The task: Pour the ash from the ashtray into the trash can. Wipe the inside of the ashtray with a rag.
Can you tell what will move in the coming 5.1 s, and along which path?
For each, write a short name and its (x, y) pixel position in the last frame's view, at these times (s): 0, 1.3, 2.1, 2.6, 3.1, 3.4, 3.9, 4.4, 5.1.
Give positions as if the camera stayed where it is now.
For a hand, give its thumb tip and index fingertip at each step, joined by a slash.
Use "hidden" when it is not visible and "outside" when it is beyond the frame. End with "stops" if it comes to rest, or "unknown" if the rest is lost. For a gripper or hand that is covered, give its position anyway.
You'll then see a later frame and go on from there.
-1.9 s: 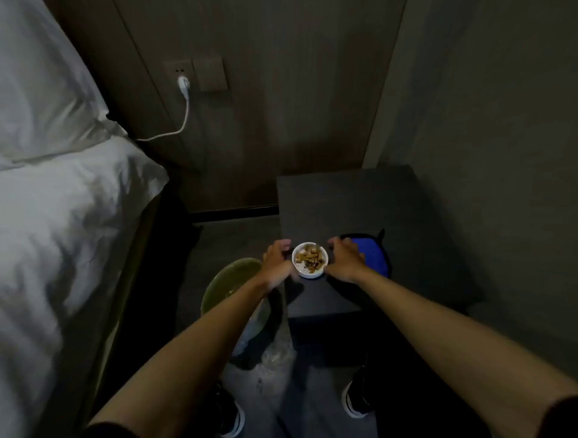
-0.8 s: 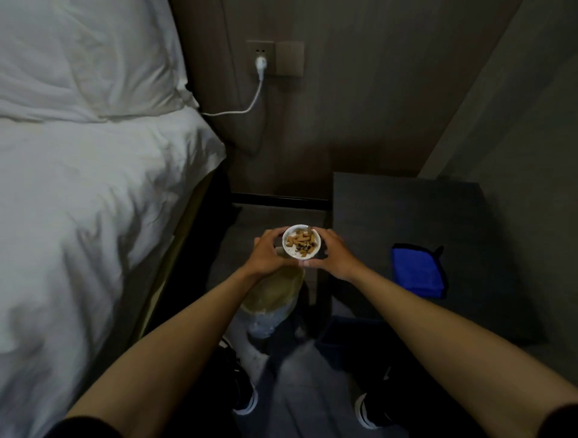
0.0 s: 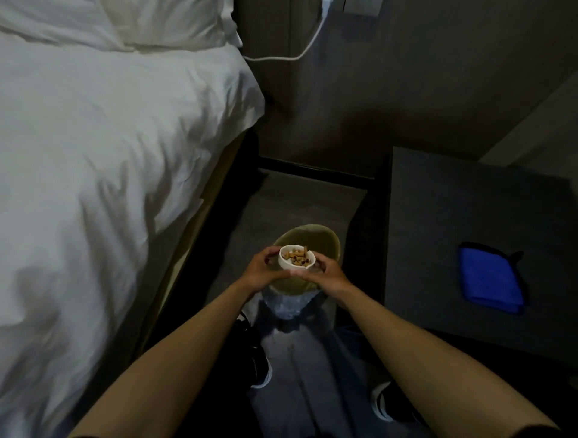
white round ashtray: (296, 259) (303, 265) (304, 255) (307, 253) (319, 229) (354, 229) (437, 252) (499, 276) (525, 283)
pile of cigarette butts: (296, 257) hidden hidden (302, 269) stops
left hand: (292, 277)/(284, 254) (307, 256)/(293, 265) (307, 243)/(297, 256) (307, 247)/(299, 259) (322, 241)/(303, 226) (357, 252)/(335, 221) (443, 286)/(416, 232) (508, 311)/(486, 263) (477, 267)/(447, 254)
right hand: (293, 275)/(301, 256) (304, 256)/(312, 265) (304, 242)/(313, 257) (306, 243)/(316, 254) (343, 225)/(332, 226) (377, 229)/(366, 216) (464, 256)/(452, 246) (529, 270)/(488, 266) (559, 282)/(524, 272)

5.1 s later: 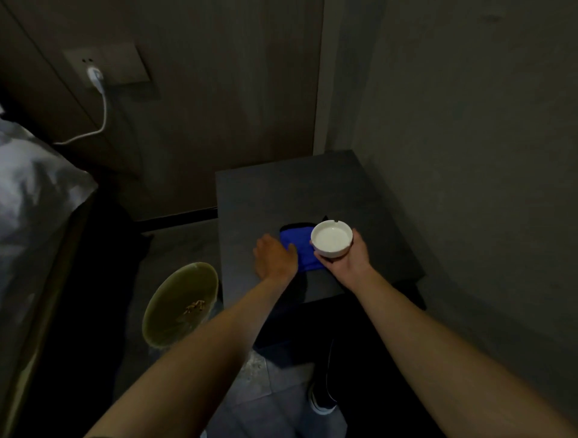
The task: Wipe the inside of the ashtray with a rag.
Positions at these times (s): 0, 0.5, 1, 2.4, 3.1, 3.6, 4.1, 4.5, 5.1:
white round ashtray: (331, 238) (329, 244) (315, 243) (288, 269) (278, 245) (277, 257) (283, 255) (285, 243) (285, 248)
blue rag with black trim: (303, 246) (302, 245) (302, 232) (274, 269) (271, 262) (266, 252) (275, 235) (276, 260) (262, 235)
left hand: (290, 243)/(270, 242) (295, 244)/(290, 244) (299, 242)/(301, 228) (278, 251)/(274, 247) (267, 252)/(254, 257) (267, 239)/(262, 223) (284, 248)/(288, 246) (287, 254)/(281, 274) (289, 263)/(281, 238)
right hand: (347, 227)/(331, 230) (344, 234)/(329, 234) (326, 229)/(302, 232) (294, 237)/(276, 256) (293, 234)/(275, 238) (289, 234)/(266, 246) (299, 228)/(270, 237) (300, 229)/(270, 236) (296, 232)/(275, 240)

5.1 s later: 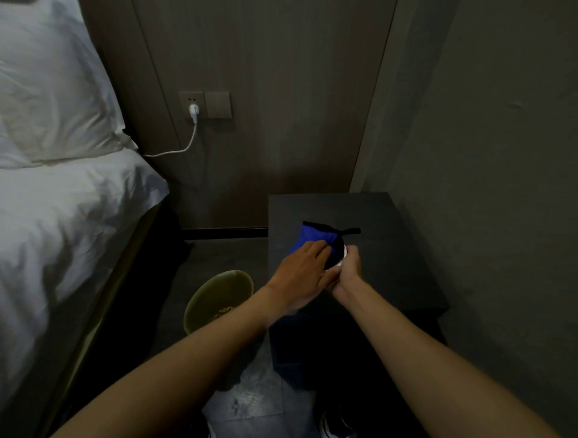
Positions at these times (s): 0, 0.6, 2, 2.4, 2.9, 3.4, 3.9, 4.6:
white round ashtray: (332, 257) (336, 264) (330, 251) (326, 256) (326, 251) (316, 251) (305, 248) (312, 246)
blue rag with black trim: (318, 242) (325, 252) (323, 245) (315, 247) (318, 251) (308, 251) (291, 250) (302, 242)
left hand: (339, 266)/(331, 248) (337, 268)/(330, 278) (332, 250)/(326, 268) (320, 264)/(315, 270) (326, 252)/(331, 255) (306, 217)/(316, 238) (313, 232)/(310, 239) (311, 259)/(314, 244)
right hand: (343, 246)/(326, 249) (349, 248)/(328, 254) (339, 245)/(326, 248) (334, 243)/(319, 249) (336, 237)/(314, 241) (322, 238)/(310, 234) (299, 258)/(313, 226) (322, 232)/(306, 242)

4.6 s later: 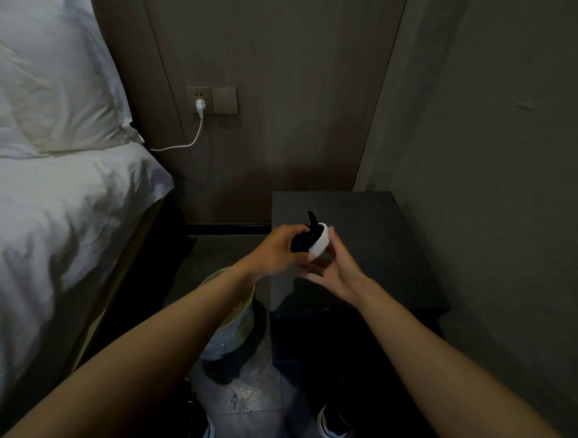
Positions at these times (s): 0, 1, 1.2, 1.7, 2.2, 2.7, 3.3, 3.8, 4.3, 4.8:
white round ashtray: (315, 242) (300, 245) (305, 244) (315, 234) (317, 229) (301, 238) (290, 240) (278, 244) (295, 235) (288, 256)
blue rag with black trim: (306, 238) (292, 236) (296, 236) (288, 228) (290, 237) (282, 240) (279, 247) (269, 246) (278, 229) (281, 241)
left hand: (314, 255)/(318, 240) (306, 247)/(307, 234) (308, 253)/(311, 235) (286, 219)/(294, 216) (269, 225)/(286, 224) (277, 226)/(287, 229) (272, 228)/(286, 233) (264, 231)/(276, 234) (274, 223)/(266, 211) (269, 222)/(288, 230)
right hand: (326, 229)/(310, 238) (310, 233)/(311, 227) (317, 229)/(303, 237) (316, 228)/(322, 229) (316, 227)/(319, 227) (286, 240)/(313, 229) (288, 245)/(299, 229) (292, 240)/(300, 233) (299, 240)/(303, 223) (298, 241)/(285, 241)

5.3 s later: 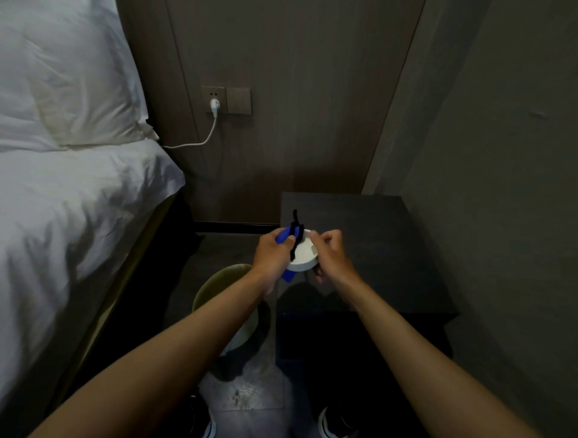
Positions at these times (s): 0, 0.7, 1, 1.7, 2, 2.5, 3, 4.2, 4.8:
white round ashtray: (302, 250) (295, 258) (292, 271) (305, 249) (308, 248) (310, 244) (296, 266) (294, 259) (291, 273)
blue rag with black trim: (290, 242) (287, 241) (299, 249) (292, 237) (290, 257) (296, 262) (291, 245) (284, 243) (295, 248)
left hand: (291, 235)/(295, 230) (288, 240)/(293, 237) (295, 257)/(300, 252) (290, 237)/(290, 238) (291, 247)/(286, 245) (294, 249)/(291, 251) (288, 253)/(288, 246) (282, 251)/(280, 242) (294, 257)/(294, 249)
right hand: (314, 232)/(317, 239) (306, 258)/(297, 253) (305, 270)/(303, 275) (313, 248)/(308, 247) (317, 250)/(323, 241) (319, 247)/(323, 234) (306, 261)/(297, 249) (303, 262)/(309, 253) (303, 262)/(298, 255)

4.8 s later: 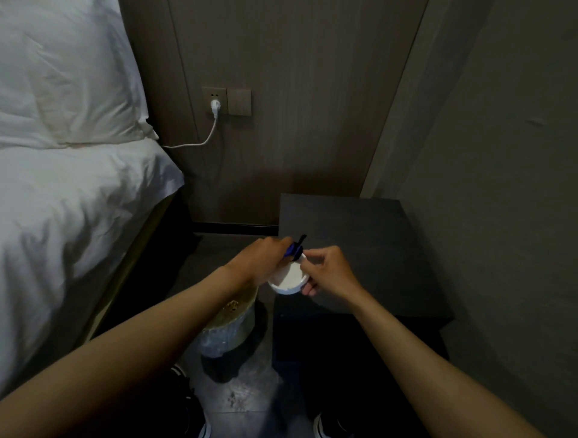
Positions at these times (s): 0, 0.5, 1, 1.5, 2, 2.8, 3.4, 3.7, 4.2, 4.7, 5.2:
white round ashtray: (289, 275) (301, 259) (298, 276) (302, 266) (300, 257) (308, 253) (318, 243) (309, 251) (296, 249) (295, 252) (308, 245)
blue rag with black trim: (294, 250) (287, 272) (284, 279) (289, 269) (293, 262) (298, 262) (310, 247) (305, 237) (289, 254) (287, 258) (302, 233)
left hand: (293, 259)/(292, 250) (288, 259)/(283, 261) (284, 267)/(281, 268) (291, 237)/(301, 257) (292, 233)/(311, 247) (289, 238)/(309, 247) (313, 247)/(305, 214) (302, 222)/(312, 216) (290, 226)/(306, 238) (285, 225)/(303, 239) (301, 218)/(317, 213)
right hand: (302, 264)/(297, 257) (314, 254)/(310, 242) (293, 303)/(298, 254) (281, 287)/(297, 257) (291, 259)/(303, 244) (291, 254)/(302, 256) (321, 222)/(297, 241) (306, 229)/(290, 245) (284, 270)/(299, 229) (286, 273)/(299, 227) (313, 224)/(296, 246)

